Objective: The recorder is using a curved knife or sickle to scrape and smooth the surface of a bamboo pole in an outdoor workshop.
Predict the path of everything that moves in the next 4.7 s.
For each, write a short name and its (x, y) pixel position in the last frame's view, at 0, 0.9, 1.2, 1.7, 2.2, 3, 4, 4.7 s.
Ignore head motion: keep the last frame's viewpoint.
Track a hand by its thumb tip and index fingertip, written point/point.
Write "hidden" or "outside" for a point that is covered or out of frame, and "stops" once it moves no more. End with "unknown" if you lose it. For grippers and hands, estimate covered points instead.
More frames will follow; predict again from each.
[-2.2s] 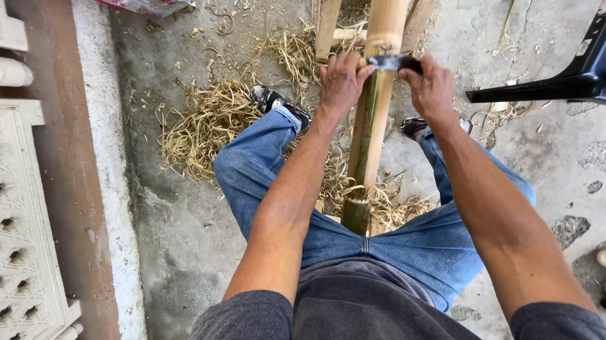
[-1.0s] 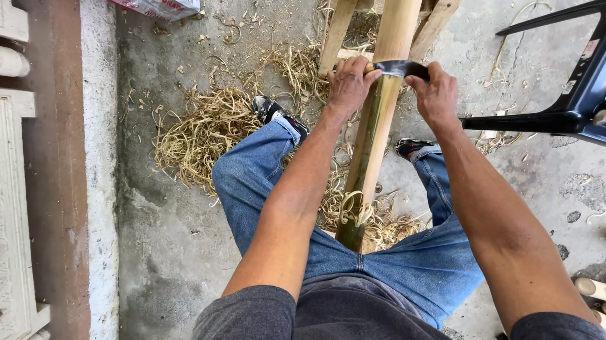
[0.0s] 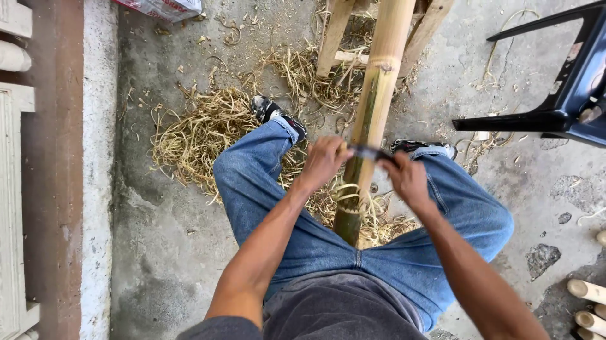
curved sickle knife: (367, 152) (359, 191) (366, 152) (383, 75) (352, 198) (386, 98) (295, 92) (375, 105)
left hand: (351, 153)/(343, 152) (348, 194)/(337, 188) (349, 152)/(340, 154) (367, 81)/(356, 78) (337, 197)/(331, 191) (370, 102)/(356, 97) (292, 132)/(300, 143) (341, 119)/(336, 124)
right hand: (384, 160)/(388, 163) (378, 203)/(387, 208) (382, 160)/(390, 166) (393, 84)/(411, 91) (372, 210)/(381, 216) (400, 104)/(413, 115) (351, 156)/(384, 153) (415, 123)/(435, 115)

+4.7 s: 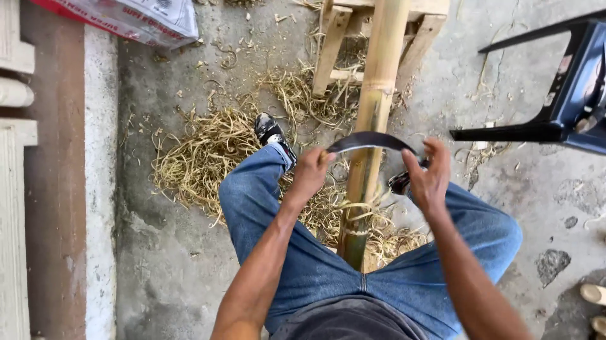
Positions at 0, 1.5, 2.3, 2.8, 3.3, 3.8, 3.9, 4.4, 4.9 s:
curved sickle knife: (365, 140) (387, 106) (366, 196) (389, 100) (373, 204) (382, 110) (384, 91) (380, 129) (375, 179)
left hand: (333, 156)/(329, 159) (371, 113)/(357, 106) (353, 200)/(343, 199) (374, 103)/(359, 101) (363, 211)/(351, 206) (366, 114)/(353, 115) (369, 96)/(356, 95) (363, 135)/(351, 136) (361, 185)/(349, 177)
right hand: (404, 155)/(424, 144) (400, 114)/(413, 120) (383, 205)/(385, 206) (402, 105)/(406, 103) (386, 211)/(391, 217) (397, 116)/(405, 122) (399, 99)/(409, 104) (392, 138)/(404, 141) (386, 187)/(398, 188)

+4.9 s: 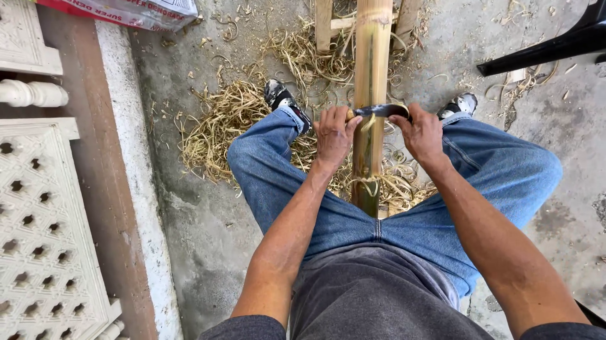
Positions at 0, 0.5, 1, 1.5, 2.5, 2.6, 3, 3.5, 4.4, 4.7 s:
curved sickle knife: (377, 110) (369, 168) (375, 12) (376, 66) (376, 153) (375, 129) (369, 3) (372, 91) (365, 59) (363, 15)
left hand: (362, 118)/(350, 114) (355, 173)/(345, 175) (361, 23)/(347, 23) (360, 76)/(350, 76) (361, 165)/(349, 164) (362, 139)/(350, 130) (356, 20)/(346, 18) (356, 101)/(347, 96) (351, 69)/(342, 67) (349, 29)/(336, 22)
right hand: (389, 117)/(405, 117) (386, 181)/(391, 186) (390, 19)/(406, 15) (390, 74)/(403, 70) (392, 160)/(395, 156) (392, 135)/(404, 135) (389, 11)/(407, 12) (388, 98)/(407, 101) (385, 61)/(403, 65) (384, 19)/(404, 18)

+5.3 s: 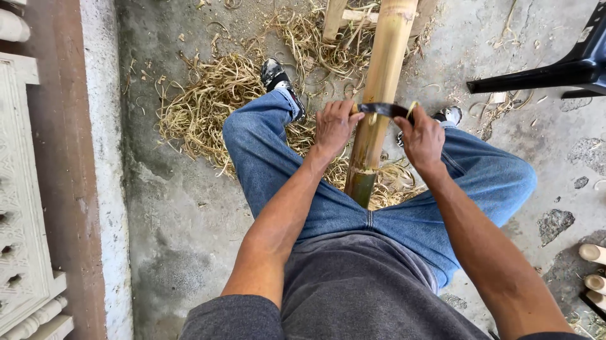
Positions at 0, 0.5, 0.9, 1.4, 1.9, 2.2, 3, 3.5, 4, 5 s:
curved sickle knife: (379, 109) (377, 117) (378, 123) (378, 129) (382, 76) (386, 34) (375, 100) (395, 27) (383, 118) (393, 77)
right hand: (395, 116)/(413, 121) (396, 125)/(398, 127) unknown

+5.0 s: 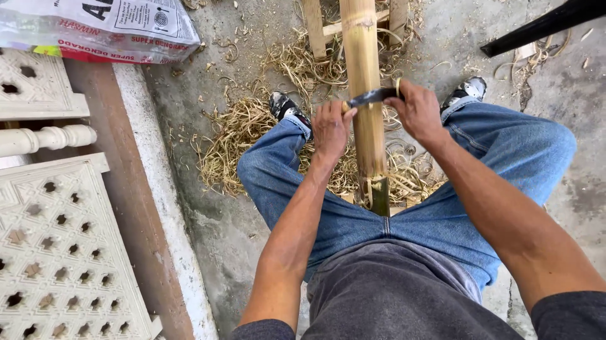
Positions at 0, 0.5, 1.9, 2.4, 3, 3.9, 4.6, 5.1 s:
curved sickle knife: (370, 96) (372, 195) (332, 30) (328, 49) (329, 45) (332, 49) (335, 45) (329, 71)
left hand: (355, 109)/(344, 112) (362, 201)/(349, 199) (335, 56)/(339, 71) (330, 64)/(333, 82) (334, 62)/(334, 80) (336, 67)/(337, 83) (339, 64)/(338, 78) (333, 98)/(336, 112)
right hand: (385, 100)/(403, 98) (391, 195)/(403, 198) outside (311, 22)/(328, 36) (315, 15)/(332, 27) (318, 23)/(336, 37) (321, 15)/(338, 26) (314, 50)/(331, 61)

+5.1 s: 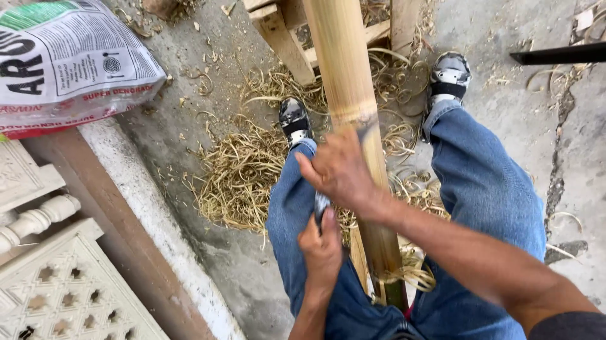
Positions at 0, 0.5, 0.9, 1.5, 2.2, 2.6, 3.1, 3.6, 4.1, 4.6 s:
curved sickle knife: (324, 189) (319, 170) (317, 177) (306, 196) (308, 185) (303, 173) (302, 176) (307, 174) (305, 182) (311, 205)
left hand: (331, 223)/(337, 233) (326, 189)/(333, 200) (327, 195)/(331, 199) (309, 217)/(320, 231) (314, 213)/(320, 227) (307, 188)/(317, 201) (310, 193)/(318, 207) (313, 188)/(323, 202) (312, 201)/(320, 214) (316, 223)/(325, 235)
right hand: (300, 174)/(325, 185) (290, 150)/(319, 160) (290, 155)/(316, 164) (276, 186)/(305, 186) (283, 172)/(310, 178) (274, 154)/(302, 155) (274, 158)/(303, 161) (279, 158)/(307, 158) (280, 165)/(310, 168) (288, 184)/(314, 189)

